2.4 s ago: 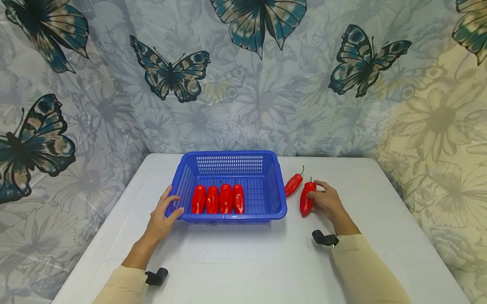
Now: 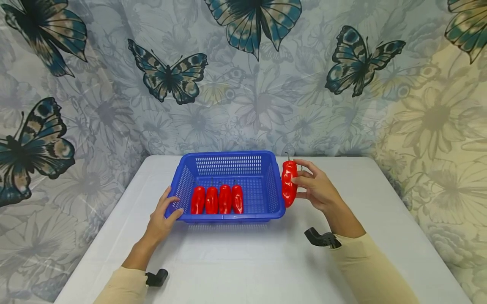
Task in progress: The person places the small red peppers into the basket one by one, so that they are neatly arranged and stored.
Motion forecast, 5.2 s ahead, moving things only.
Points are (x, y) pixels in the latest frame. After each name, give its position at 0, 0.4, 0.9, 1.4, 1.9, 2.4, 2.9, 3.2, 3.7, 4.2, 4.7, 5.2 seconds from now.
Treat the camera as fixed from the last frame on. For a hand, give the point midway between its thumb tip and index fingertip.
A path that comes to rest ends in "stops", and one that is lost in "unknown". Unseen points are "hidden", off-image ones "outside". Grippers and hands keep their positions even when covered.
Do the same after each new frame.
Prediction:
small red pepper: (289, 182) (274, 182) (262, 184) (254, 187) (249, 191) (249, 195) (250, 198) stops
right hand: (300, 169) (284, 169) (271, 172) (262, 175) (256, 179) (256, 184) (256, 190) (256, 192) (256, 193) (256, 190) (254, 183) (258, 177)

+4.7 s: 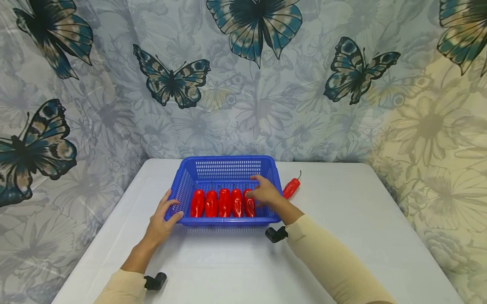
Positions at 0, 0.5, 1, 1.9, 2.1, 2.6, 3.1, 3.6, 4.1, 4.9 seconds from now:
small red pepper: (291, 188) (291, 188) (291, 188) (291, 188) (291, 188) (290, 188) (295, 187) (288, 182) (274, 189) (261, 200)
right hand: (254, 187) (259, 180) (281, 168) (304, 175) (303, 177) (299, 181) (305, 177) (297, 170) (279, 176) unknown

